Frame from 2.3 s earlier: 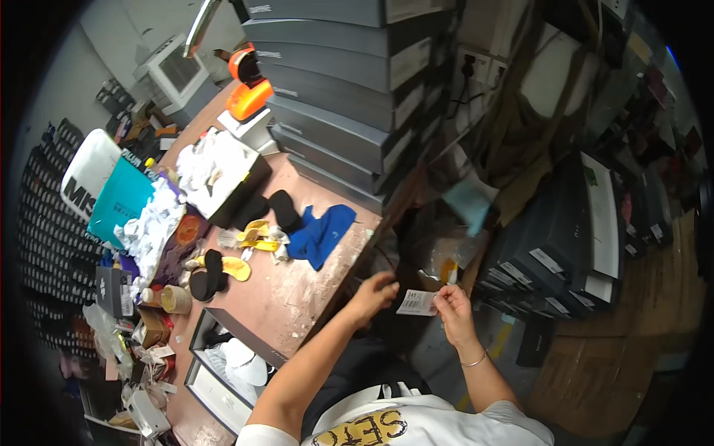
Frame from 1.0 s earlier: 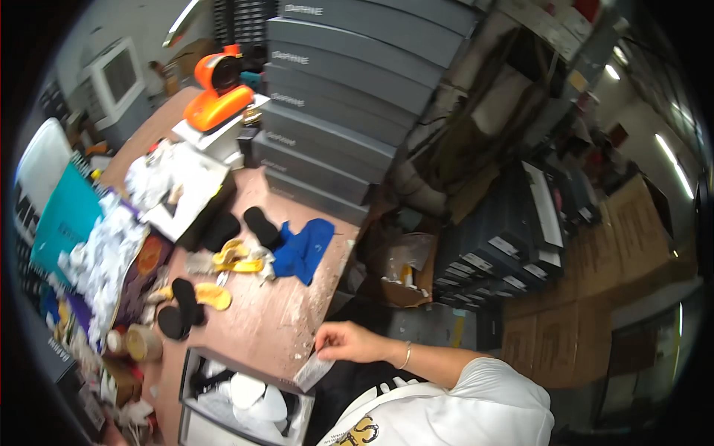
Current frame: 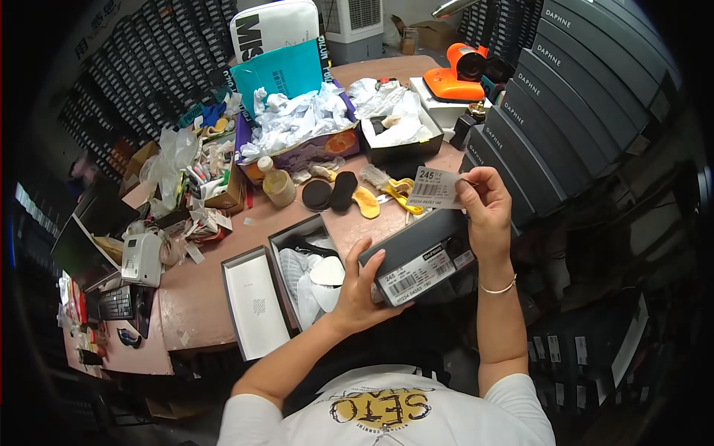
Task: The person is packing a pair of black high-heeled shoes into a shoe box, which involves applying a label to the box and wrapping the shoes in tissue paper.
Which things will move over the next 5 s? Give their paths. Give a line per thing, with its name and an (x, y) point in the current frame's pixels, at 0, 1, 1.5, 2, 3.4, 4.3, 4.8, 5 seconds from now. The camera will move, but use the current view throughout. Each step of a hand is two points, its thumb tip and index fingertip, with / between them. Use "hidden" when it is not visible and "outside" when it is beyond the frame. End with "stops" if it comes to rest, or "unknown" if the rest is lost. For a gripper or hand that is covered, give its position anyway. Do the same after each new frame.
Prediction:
white barcode label: (437, 187) (406, 260) (386, 262) (382, 262) (389, 260) (252, 181) (219, 161) (215, 162)
closed dark gray shoe box with logo: (422, 256) (379, 239) (375, 239) (379, 241) (391, 245) (224, 205) (211, 141) (206, 145)
left hand: (405, 304)/(384, 250) (363, 288)/(354, 236) (371, 291)/(358, 236) (370, 280)/(358, 236) (371, 273)/(357, 234) (182, 273)/(210, 245) (190, 151)/(185, 151) (297, 271)/(291, 243)
right hand: (460, 182)/(464, 181) (420, 237)/(430, 233) (401, 239)/(411, 235) (399, 242)/(409, 237) (450, 246)/(467, 195) (417, 278)/(415, 249) (372, 302)/(369, 278) (338, 287)/(334, 256)

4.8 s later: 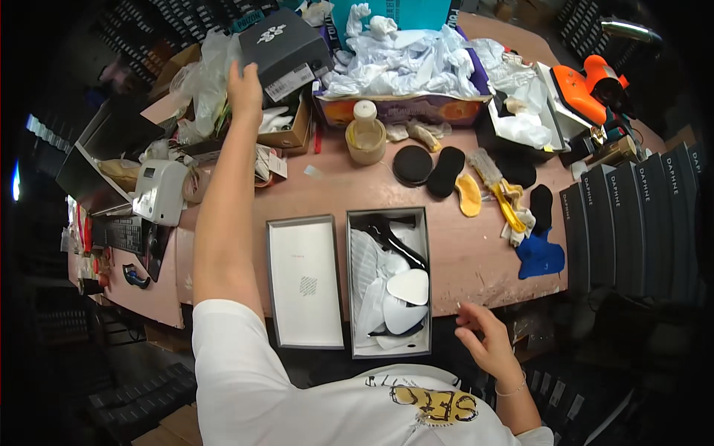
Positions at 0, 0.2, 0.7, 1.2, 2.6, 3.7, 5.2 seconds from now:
black high-heeled shoe: hidden hidden (397, 331) (397, 331) (397, 331) (397, 331) (298, 299)
white plastic toe insert: (408, 287) (408, 287) (468, 227) (496, 250) stops
white plastic toe insert: (402, 314) (402, 314) (402, 314) (396, 335) (429, 231) (381, 245) hidden
white tissue paper: hidden hidden hidden hidden hidden (406, 247) (389, 270)
white ribbed foam sheet: (365, 268) (365, 268) (370, 270) (366, 280) (367, 311) (325, 383) (325, 383)
left hand: (249, 62)/(241, 61) (375, 265)/(375, 225) (380, 301)/(378, 294) (377, 305)/(376, 302) (343, 323)/(342, 318) (363, 358)/(363, 337) (265, 257)/(306, 252)
right hand: (458, 333)/(464, 305) (423, 301)/(432, 266) (458, 228)/(471, 216) (409, 365)/(408, 351) (437, 281)/(437, 266) (387, 277)/(391, 259) (383, 298)/(379, 286)

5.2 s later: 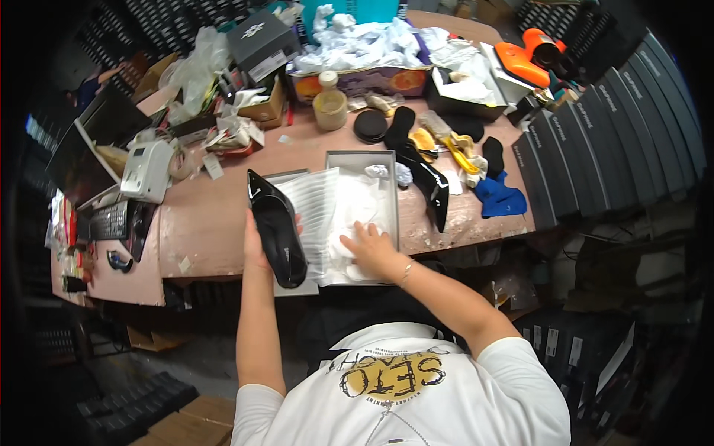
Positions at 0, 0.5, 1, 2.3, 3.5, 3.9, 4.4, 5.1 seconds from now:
black high-heeled shoe: (428, 184) (428, 184) (428, 184) (428, 184) (418, 172) (415, 191) (385, 328) (367, 229)
black high-heeled shoe: (277, 229) (281, 197) stops
white plastic toe insert: hidden (388, 187) (348, 247) (383, 179) (431, 173) (432, 193) (388, 253) (382, 190)
white tissue paper: (359, 217) (366, 237) (276, 176) (345, 243) (371, 225) (393, 215) stops
left hand: (246, 208)/(283, 203) (366, 250)/(359, 211) (255, 179)/(254, 174) (286, 209)/(306, 204) (388, 263)/(378, 245) (377, 241)/(369, 182) (363, 323)/(371, 279) (354, 231)/(356, 223)
right hand: (357, 246)/(352, 235) (369, 205)/(365, 207) (360, 260)/(341, 240) (381, 190)/(385, 172) (427, 178)/(428, 166) (427, 213)/(422, 203) (400, 269)/(386, 256) (385, 202)/(389, 189)

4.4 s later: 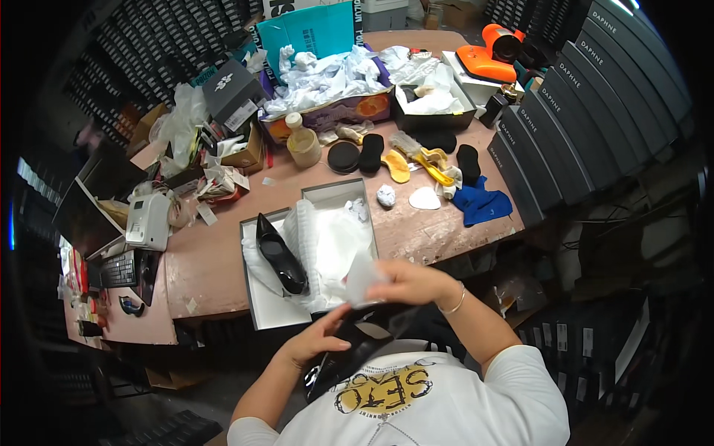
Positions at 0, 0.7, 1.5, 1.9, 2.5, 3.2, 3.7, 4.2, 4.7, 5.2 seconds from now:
black high-heeled shoe: (355, 346) (340, 262) (347, 254) (347, 254) (347, 254) (347, 254) (347, 254) (347, 254) (347, 254) (414, 193)
black high-heeled shoe: (280, 254) (280, 254) (282, 256) (266, 278) (310, 277) (293, 288) (296, 291) (314, 297) (252, 319) (269, 283)
white plastic toe insert: (424, 198) (424, 198) (329, 209) (353, 202) (305, 286) (283, 293) (294, 296) (291, 284) (235, 302) (258, 262)
white plastic toe insert: (363, 277) (358, 213) hidden hidden hidden hidden hidden hidden hidden hidden
left hand: (347, 343)/(355, 303) (335, 260)/(338, 251) (278, 253)/(272, 248) (245, 270)/(279, 254) (283, 283)/(321, 267) (271, 296)/(307, 281) (276, 299)/(308, 287) (291, 299)/(319, 287) (241, 325)/(273, 313) (252, 284)/(285, 276)
right hand: (374, 290)/(362, 280) (363, 228)/(365, 215) (335, 220)/(343, 211) (366, 209)/(365, 196) (333, 288)/(320, 276) (310, 310)/(306, 305) (309, 317)/(305, 311) (304, 291)/(303, 286) (349, 270)/(351, 249) (435, 241)/(446, 228)

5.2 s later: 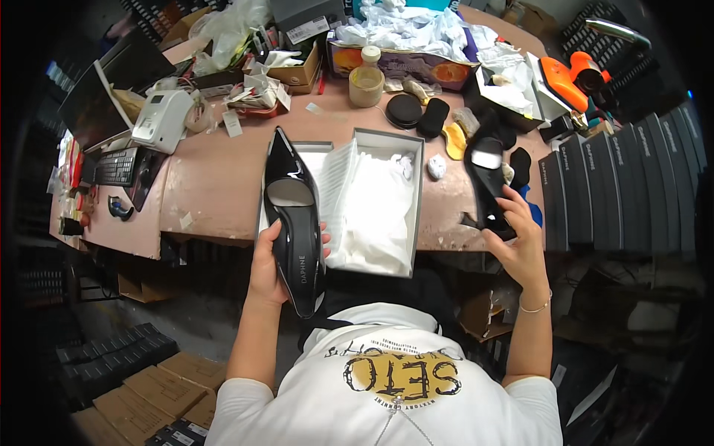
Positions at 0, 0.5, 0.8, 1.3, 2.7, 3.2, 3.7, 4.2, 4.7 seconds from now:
black high-heeled shoe: (489, 181) (465, 100) (465, 100) (465, 100) (372, 135) (374, 103) stops
black high-heeled shoe: (293, 221) (305, 186) (307, 169) (307, 169) (308, 168) (299, 197) (301, 210) (299, 203) (304, 173)
white plastic toe insert: (289, 193) (303, 170) (304, 150) (304, 150) (305, 144) (297, 175) (300, 187) (296, 180) hidden
white plastic toe insert: hidden hidden hidden hidden hidden hidden (427, 16) (451, 34) (407, 62)
white tissue paper: (375, 217) (376, 193) (436, 153) (367, 213) hidden hidden hidden hidden hidden
left hand: (274, 217)/(314, 217) (296, 179)/(297, 186) (340, 195)/(343, 186) (346, 217)/(350, 205) (311, 159)/(308, 147) (304, 188)/(289, 186) (308, 200)/(299, 199) (299, 188)/(294, 190) (312, 159)/(325, 171)
right hand: (483, 234)/(498, 225) (369, 255)/(363, 226) (448, 183)/(455, 174) (380, 235)/(372, 215) (392, 195)/(396, 180) (443, 63)/(439, 46) (427, 8)/(430, 17) (445, 31)/(453, 30) (380, 95)/(375, 71)

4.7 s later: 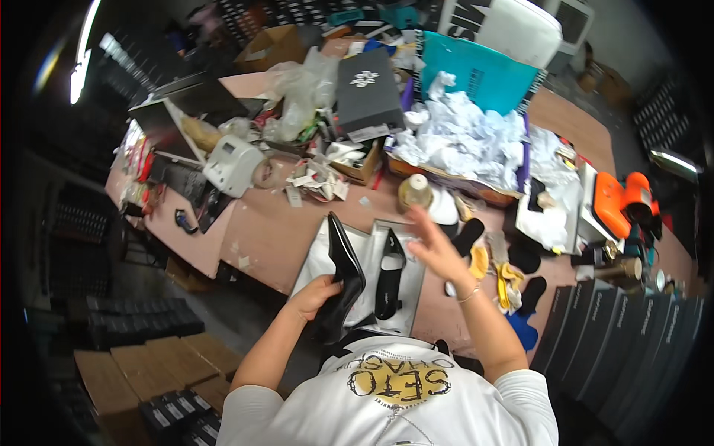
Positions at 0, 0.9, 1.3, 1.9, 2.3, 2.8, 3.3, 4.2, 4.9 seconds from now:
black high-heeled shoe: (341, 277) (365, 300) (364, 297) (368, 298) (368, 298) (366, 307) (357, 313) (344, 301) (352, 302)
white plastic toe insert: (443, 206) (439, 207) (462, 201) (492, 211) stops
black wiping pad: (467, 236) (467, 236) (467, 236) (464, 247) (449, 220) (394, 257) (379, 270) (331, 339) (368, 275)
left hand: (344, 285)/(354, 289) (361, 265)/(399, 281) (360, 258)/(395, 274) (366, 257)/(400, 274) (364, 259)/(397, 276) (361, 270)/(391, 290) (344, 274)/(377, 301) (323, 264)/(362, 287) (334, 266)/(373, 284)
right hand: (408, 243)/(414, 207) (439, 208)/(455, 199) (469, 211)/(472, 198) (471, 246)/(469, 234) (454, 232)/(459, 215) (382, 285)/(386, 279) (349, 300)/(357, 297) (339, 348)/(333, 341) (369, 294)/(368, 276)

